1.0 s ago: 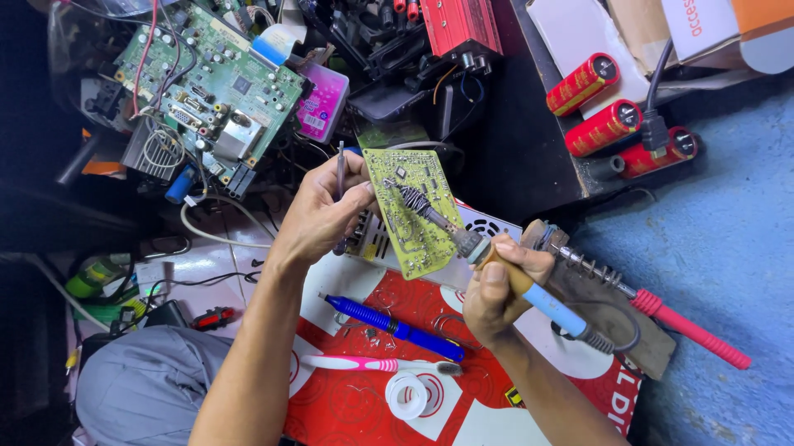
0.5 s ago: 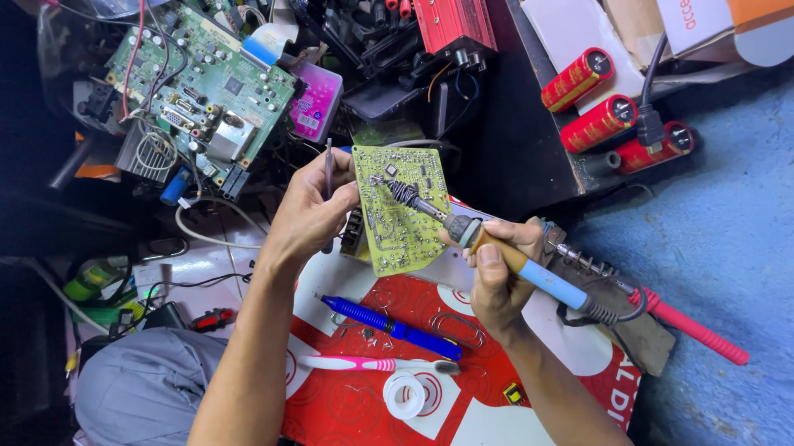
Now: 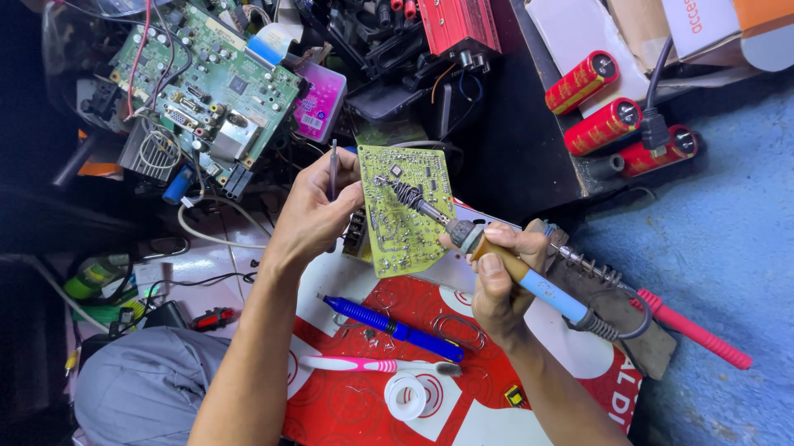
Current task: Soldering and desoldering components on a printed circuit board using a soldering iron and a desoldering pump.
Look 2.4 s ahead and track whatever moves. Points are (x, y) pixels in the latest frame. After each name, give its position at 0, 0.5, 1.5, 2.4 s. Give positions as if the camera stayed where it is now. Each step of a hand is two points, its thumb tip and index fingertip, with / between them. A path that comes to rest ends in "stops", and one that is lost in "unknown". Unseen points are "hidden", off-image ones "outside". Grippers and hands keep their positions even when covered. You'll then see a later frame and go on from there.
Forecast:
soldering iron with orange and blue handle: (494, 255) (483, 275) (482, 266) (489, 256)
right hand: (486, 254)/(486, 234) (472, 270)/(475, 253) (473, 261)/(469, 245) (472, 251)/(481, 227)

